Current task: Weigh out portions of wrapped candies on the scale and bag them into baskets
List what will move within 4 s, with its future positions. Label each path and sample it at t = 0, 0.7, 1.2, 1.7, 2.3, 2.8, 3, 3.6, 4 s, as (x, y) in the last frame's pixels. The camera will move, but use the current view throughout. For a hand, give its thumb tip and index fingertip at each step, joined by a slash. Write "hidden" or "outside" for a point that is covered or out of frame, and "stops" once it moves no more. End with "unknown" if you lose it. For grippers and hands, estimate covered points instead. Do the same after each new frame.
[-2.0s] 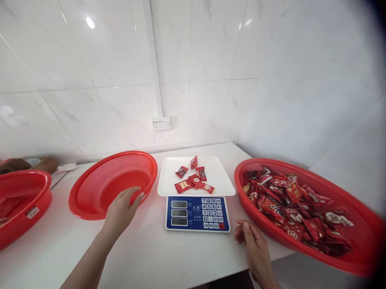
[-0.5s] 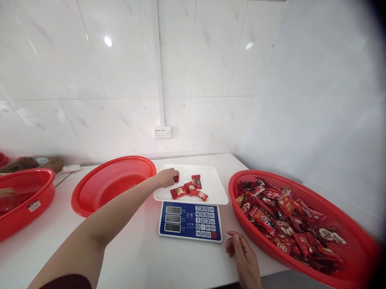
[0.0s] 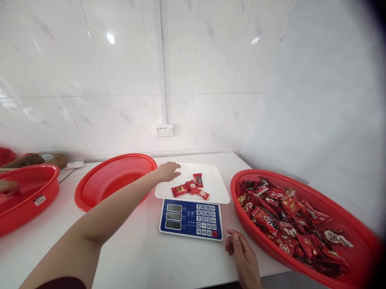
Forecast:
red candy packet with gold print: (180, 190) (180, 190) (177, 191) (155, 188) (132, 185) stops
red candy packet with round white logo: (192, 186) (192, 186) (192, 186) (192, 186) (188, 180) (140, 188) stops
narrow red and white candy packet: (204, 194) (204, 194) (204, 194) (204, 194) (204, 194) (204, 194) (203, 195) (152, 199) (116, 202)
left hand: (180, 173)/(180, 168) (166, 164)/(171, 158) (177, 195)/(180, 190) (150, 171)/(156, 165) (185, 183)/(188, 181) (177, 183)/(180, 179) (200, 194)/(205, 191) (152, 175)/(154, 170) (164, 196)/(164, 193)
right hand: (234, 233)/(226, 232) (234, 235)/(226, 233) (232, 234)/(225, 233) (231, 234)/(224, 232) (232, 235)/(224, 233) (231, 234)/(224, 233) (231, 235)/(224, 233) (229, 234)/(223, 233) (225, 237)/(219, 231)

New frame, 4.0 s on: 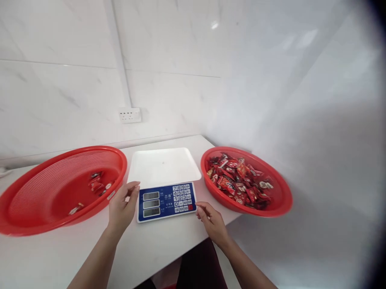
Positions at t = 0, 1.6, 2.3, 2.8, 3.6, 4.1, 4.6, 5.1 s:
large red packet with yellow lettering: hidden hidden hidden hidden (182, 153) (185, 151) (226, 164) (224, 172)

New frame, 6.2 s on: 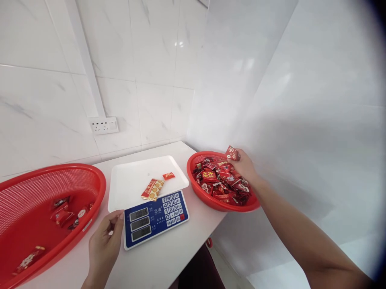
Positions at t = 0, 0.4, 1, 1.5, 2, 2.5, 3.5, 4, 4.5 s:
red packet with dark flower print: hidden (157, 179) (143, 173) stops
red candy packet with gold emblem: hidden (160, 171) (154, 165) stops
red patterned snack packet: (232, 153) (172, 154) (165, 162) (168, 166) (162, 242) (161, 183) (161, 178) stops
left hand: (125, 216)/(124, 213) (121, 215)/(122, 214) (121, 215)/(123, 214) (117, 216)/(118, 214) (156, 237)/(150, 251) (122, 217)/(129, 222) (99, 218)/(115, 222) (103, 215)/(115, 220) (106, 214)/(116, 219)
right hand: (227, 158)/(230, 150) (167, 161)/(168, 153) (160, 170)/(161, 162) (161, 175)/(162, 165) (157, 257)/(153, 232) (164, 188)/(164, 175) (213, 192)/(203, 184) (223, 174)/(219, 175) (210, 189)/(207, 186)

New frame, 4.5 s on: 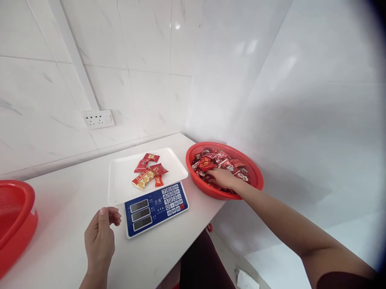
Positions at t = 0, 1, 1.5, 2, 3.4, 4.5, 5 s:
yellow and red snack packet: (143, 179) (143, 179) (143, 179) (143, 179) (143, 179) (62, 186) (38, 224)
red packet with dark flower print: (142, 166) (142, 166) (142, 166) (142, 166) (141, 166) hidden outside
red candy packet with white label: hidden (213, 159) (150, 168) (150, 168) (150, 168) (150, 168) (147, 168)
left hand: (104, 208)/(116, 212) (107, 208)/(118, 212) (102, 209)/(115, 213) (106, 209)/(120, 214) (147, 165)/(143, 160) (81, 189)/(77, 169) (167, 176)/(164, 169)
right hand: (209, 179)/(205, 176) (216, 158)/(213, 160) (173, 165)/(170, 159) (193, 198)/(192, 195) (195, 200)/(192, 196) (194, 201)/(191, 197) (194, 202)/(190, 199)

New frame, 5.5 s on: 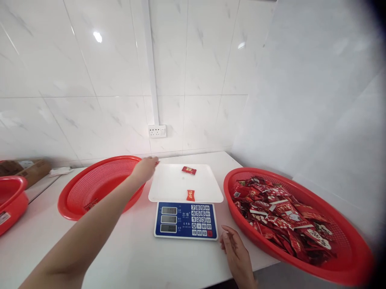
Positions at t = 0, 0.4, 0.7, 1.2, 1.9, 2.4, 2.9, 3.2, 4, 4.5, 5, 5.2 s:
red candy packet with gold emblem: (189, 170) (189, 170) (189, 170) (190, 169) (151, 173) (121, 176) stops
red patterned snack packet: (158, 188) (126, 191) (126, 191) (126, 191) hidden hidden hidden hidden hidden hidden hidden hidden
pinkish red snack packet: hidden hidden hidden hidden hidden hidden hidden hidden hidden hidden (256, 186) (234, 179)
red candy packet with white emblem: hidden hidden hidden hidden hidden hidden hidden hidden hidden (266, 190) (272, 180) (246, 172)
left hand: (156, 165)/(158, 166) (184, 181)/(180, 178) (199, 190)/(198, 181) (201, 178)/(197, 175) (170, 167)/(164, 171) (112, 208)/(130, 195) (152, 201)/(152, 192) (157, 209)/(158, 204) stops
right hand: (224, 233)/(220, 228) (223, 233)/(220, 228) (225, 233)/(221, 228) (223, 233)/(219, 228) (221, 235)/(218, 230) (221, 233)/(217, 229) (254, 211)/(246, 203) (261, 232)/(246, 214) (244, 213)/(240, 211) (262, 196)/(255, 188) (263, 180)/(266, 179) (235, 174)/(238, 173)

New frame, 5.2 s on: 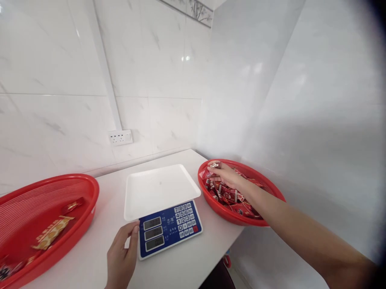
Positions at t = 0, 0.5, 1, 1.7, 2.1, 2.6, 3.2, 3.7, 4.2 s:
pinkish red snack packet: (206, 173) (168, 194) stops
red candy packet with white emblem: (214, 165) (177, 173) (158, 188) stops
red candy packet with white emblem: hidden (180, 168) (172, 172) (170, 178) stops
red packet with white lettering: hidden hidden hidden hidden hidden (227, 193) (176, 184) (173, 190) (173, 190)
red and white candy packet: hidden hidden hidden hidden hidden hidden (185, 177) (179, 183) (179, 183)
right hand: (207, 168)/(208, 167) (170, 179)/(172, 172) (167, 179)/(164, 169) (221, 192)/(220, 190) (219, 196)/(215, 192) (228, 200)/(230, 200) (184, 181)/(183, 180) (184, 180)/(180, 173) (231, 183)/(225, 172)

